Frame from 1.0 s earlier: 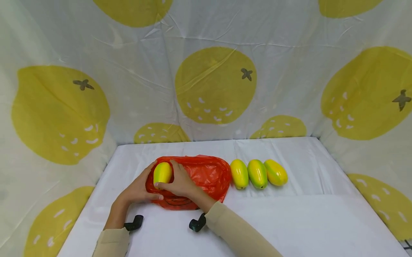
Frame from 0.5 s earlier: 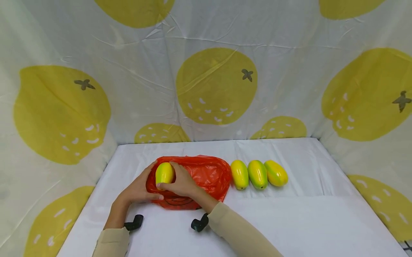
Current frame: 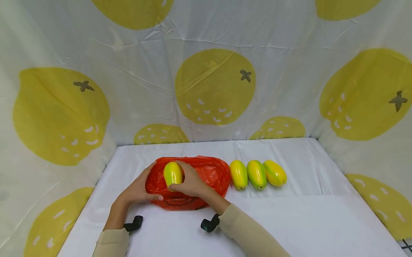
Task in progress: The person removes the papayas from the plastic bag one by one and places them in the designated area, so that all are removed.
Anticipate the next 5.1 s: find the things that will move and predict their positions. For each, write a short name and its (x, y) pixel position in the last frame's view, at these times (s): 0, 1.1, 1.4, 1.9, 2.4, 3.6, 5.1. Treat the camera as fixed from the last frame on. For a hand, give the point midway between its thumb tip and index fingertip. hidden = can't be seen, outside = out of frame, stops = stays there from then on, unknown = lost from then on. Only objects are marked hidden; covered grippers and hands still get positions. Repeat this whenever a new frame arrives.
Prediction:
yellow-green papaya: (173, 175) (192, 170) (199, 169) (212, 165) (228, 162) (264, 158) (290, 163)
right hand: (167, 174) (187, 169) (195, 168) (209, 164) (226, 161) (263, 158) (289, 162)

